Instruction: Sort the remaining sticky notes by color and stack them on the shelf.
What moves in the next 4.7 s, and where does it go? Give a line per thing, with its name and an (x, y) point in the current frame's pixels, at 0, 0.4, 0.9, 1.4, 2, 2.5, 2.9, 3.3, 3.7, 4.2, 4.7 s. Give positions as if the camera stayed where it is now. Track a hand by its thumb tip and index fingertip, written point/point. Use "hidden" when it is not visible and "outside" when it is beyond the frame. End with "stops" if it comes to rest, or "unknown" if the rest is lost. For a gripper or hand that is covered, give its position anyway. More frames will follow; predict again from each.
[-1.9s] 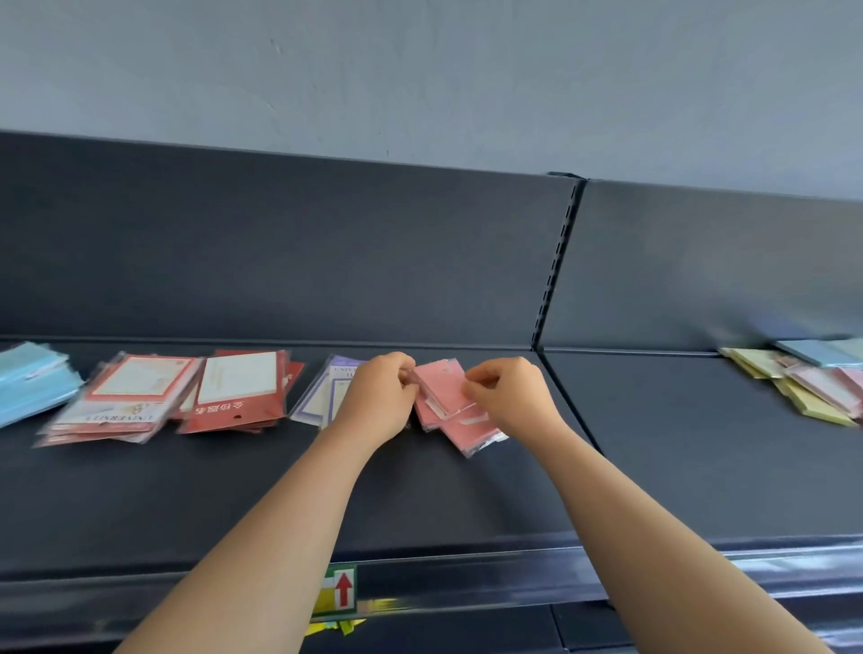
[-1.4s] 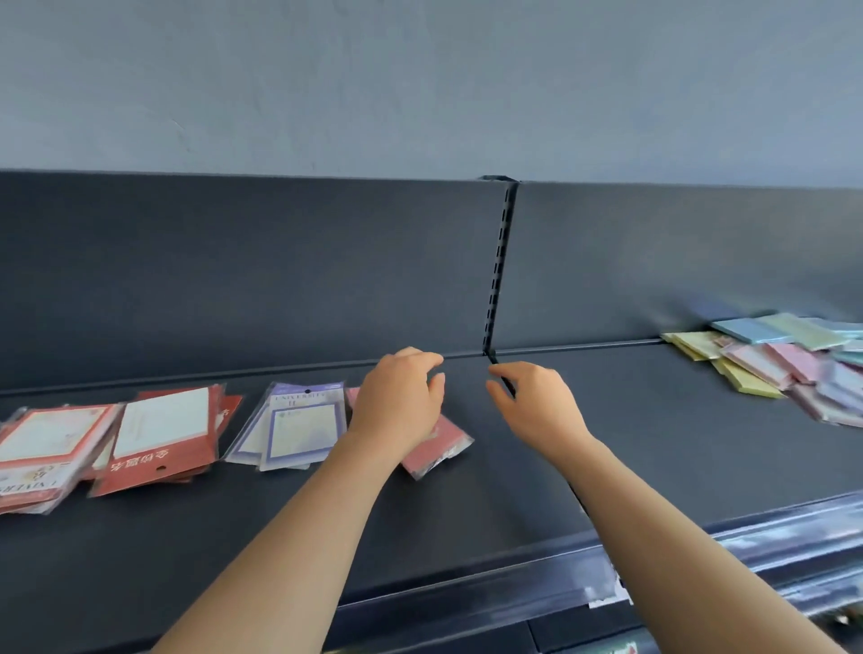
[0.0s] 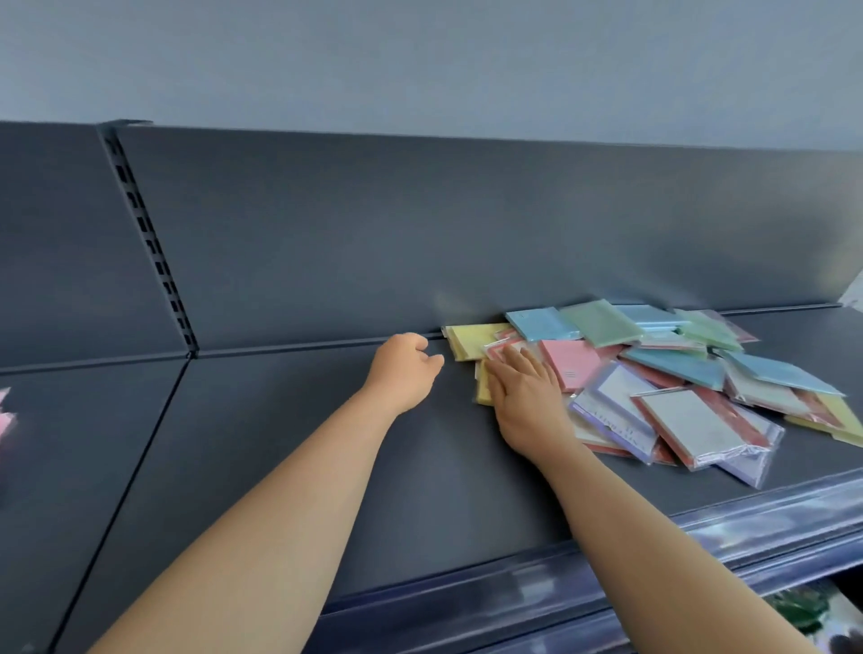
large yellow sticky note pack: (475, 338) (479, 337) (426, 352) (384, 375) (298, 382) outside outside outside outside outside outside
large yellow sticky note pack: (483, 384) (483, 384) (479, 391) (380, 403) (287, 427) outside outside outside hidden hidden outside
small yellow sticky note pad: hidden hidden hidden (513, 409) (474, 410) stops
left hand: (434, 360)/(430, 354) (473, 349)/(450, 355) (399, 385)/(391, 386) (348, 393)/(338, 385) (252, 429)/(262, 396) outside outside unknown
right hand: (493, 371)/(486, 352) (496, 372)/(486, 360) (503, 382)/(482, 369) (419, 386)/(428, 389) (339, 386)/(347, 345) outside outside outside outside outside outside

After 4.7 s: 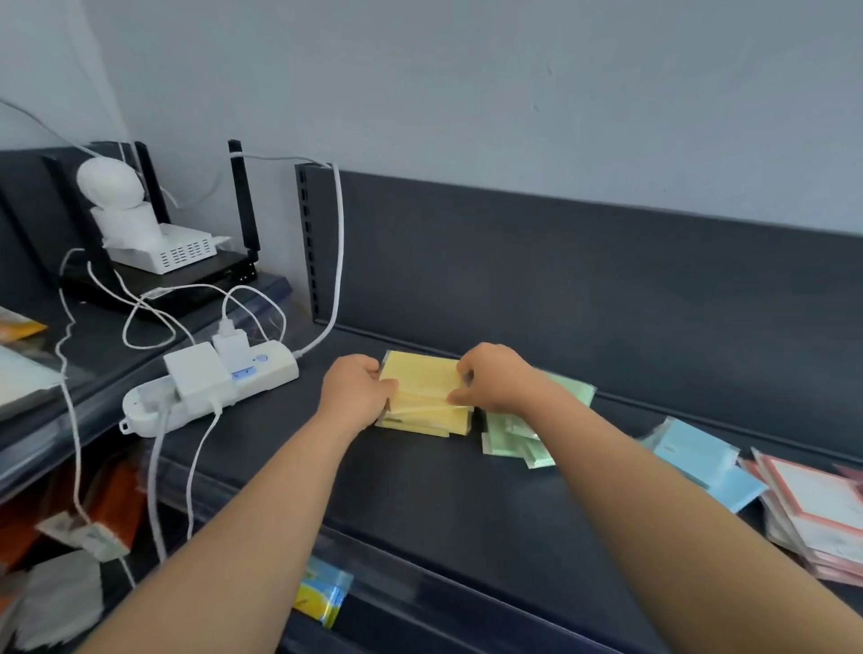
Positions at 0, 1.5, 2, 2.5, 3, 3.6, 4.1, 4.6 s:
left hand: (393, 384)/(382, 378) outside outside outside outside outside outside outside
right hand: (455, 396)/(479, 392) outside outside outside outside outside outside outside

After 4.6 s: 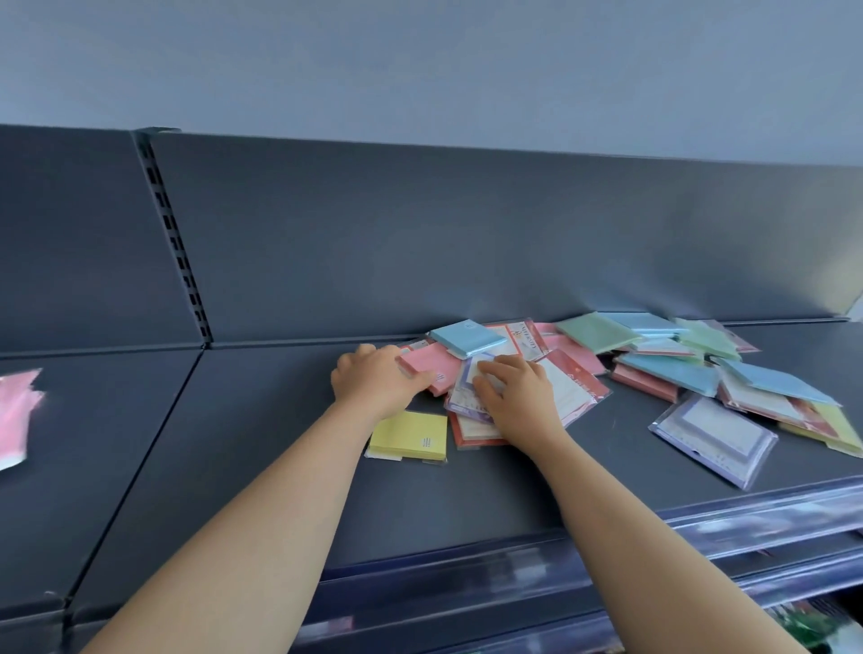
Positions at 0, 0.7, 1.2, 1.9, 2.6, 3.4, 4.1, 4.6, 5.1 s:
small pink sticky note pad: (431, 365) (382, 367) (370, 346) (93, 357) outside outside outside outside outside
orange-bordered University note pack: (413, 351) (405, 372) (396, 352) (151, 351) outside outside outside outside outside
purple-bordered note pack: (471, 386) (469, 388) (479, 387) (492, 386) stops
left hand: (435, 372)/(401, 356) (379, 378)/(345, 365) (381, 377)/(362, 359) (89, 387)/(105, 367) outside outside outside outside outside
right hand: (481, 376)/(474, 371) (479, 371)/(470, 359) (436, 359)/(428, 347) (193, 359)/(185, 345) outside outside outside outside outside

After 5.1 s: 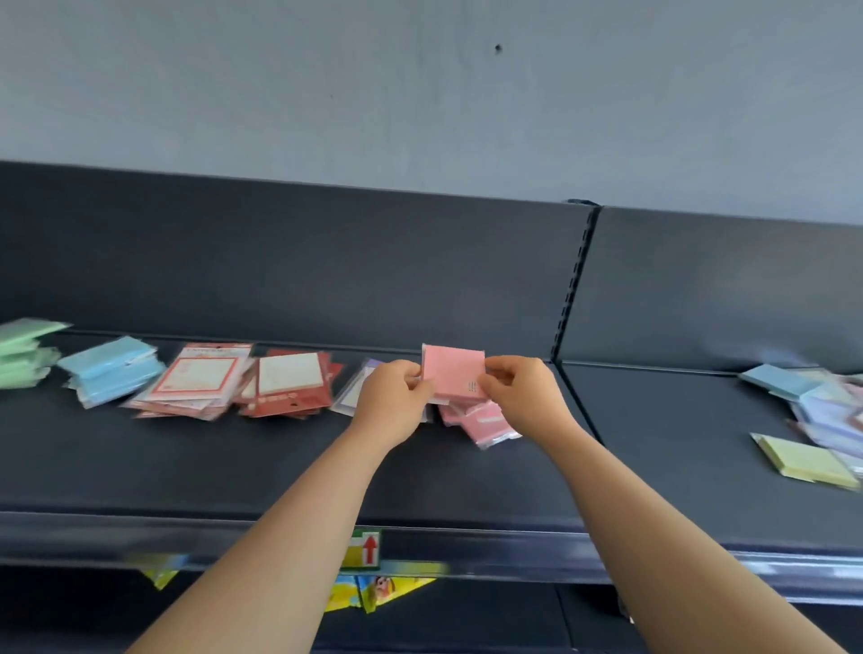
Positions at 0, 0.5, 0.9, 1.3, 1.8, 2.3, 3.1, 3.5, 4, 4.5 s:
small yellow sticky note pad: (806, 461) (806, 461) (806, 461) (806, 461) (767, 440) (746, 420) (757, 422) (699, 388) (513, 393) (348, 374)
small pink sticky note pad: (453, 373) (463, 389) stops
purple-bordered note pack: (832, 421) (832, 421) (832, 421) (832, 421) (810, 426) (778, 437) (760, 444) (711, 405) (549, 399) (397, 386)
left hand: (428, 378)/(424, 369) (446, 382)/(435, 389) (580, 391)/(566, 371) (738, 433)/(713, 415) (785, 449)/(720, 421) (749, 420)/(733, 423) (763, 427)/(739, 406) (713, 402)/(685, 379) (533, 402)/(505, 382) (351, 381)/(344, 366)
right hand: (488, 381)/(480, 387) (514, 390)/(510, 391) (632, 401)/(628, 394) (807, 447)/(799, 433) outside/(860, 469) (841, 465)/(819, 439) (830, 462)/(807, 419) (769, 412)/(763, 394) (607, 400)/(602, 386) (433, 389)/(422, 360)

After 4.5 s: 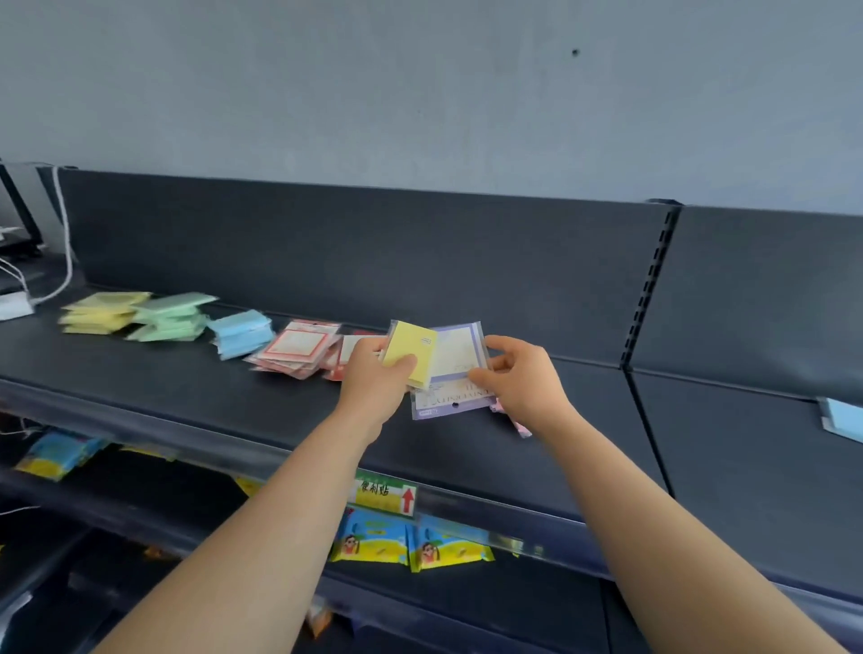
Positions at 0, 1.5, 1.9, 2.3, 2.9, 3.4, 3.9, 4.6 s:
small yellow sticky note pad: (410, 353) (270, 306) (189, 294) (127, 289) (117, 305) (118, 304) (118, 304) hidden
left hand: (410, 358)/(406, 345) (249, 316)/(243, 295) (151, 288)/(142, 280) (86, 289)/(87, 278) (72, 299)/(66, 306) (110, 290)/(128, 281) (208, 326)/(222, 330) (455, 420)/(470, 408)
right hand: (478, 372)/(470, 345) (283, 308)/(280, 308) (191, 288)/(202, 283) (130, 289)/(128, 288) (125, 300)/(116, 308) (151, 296)/(171, 288) (246, 343)/(271, 336) (521, 453)/(549, 430)

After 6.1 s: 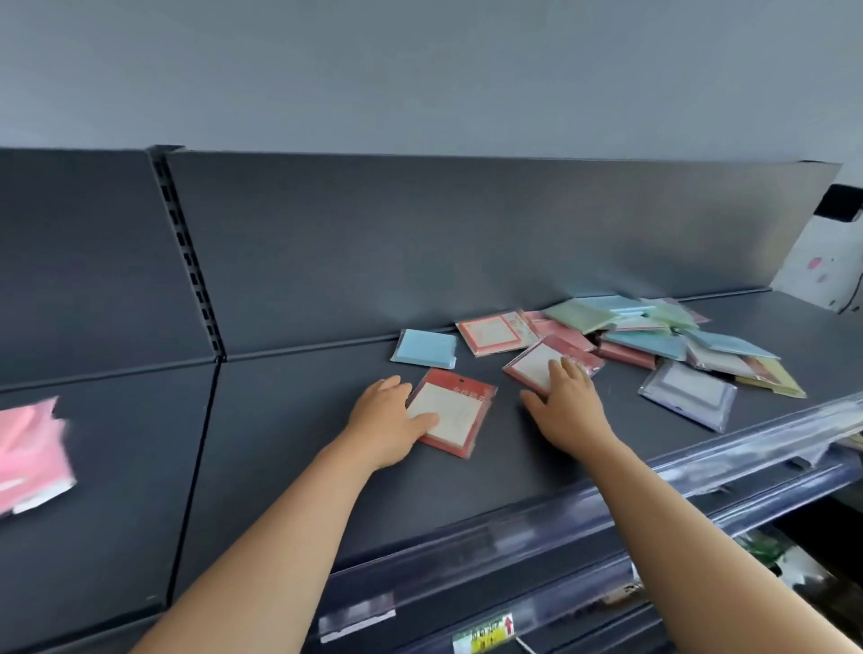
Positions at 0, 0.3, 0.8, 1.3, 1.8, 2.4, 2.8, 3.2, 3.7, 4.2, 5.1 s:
red-and-white note pack: (450, 411) (451, 411) (454, 413) (423, 380) (354, 369) outside outside outside outside outside outside
red-and-white note pack: (549, 364) (528, 373) (512, 371) (486, 383) (428, 366) (63, 397) outside outside outside outside hidden
left hand: (435, 409)/(414, 384) (448, 421)/(412, 385) (453, 436)/(407, 409) (421, 399)/(377, 376) (346, 384)/(326, 371) outside outside outside outside outside (39, 417)/(53, 404)
right hand: (525, 390)/(545, 375) (524, 391)/(528, 396) (519, 392)/(525, 367) (492, 389)/(516, 352) (437, 371)/(424, 353) (141, 400)/(131, 367) outside outside outside outside (168, 411)/(199, 398)

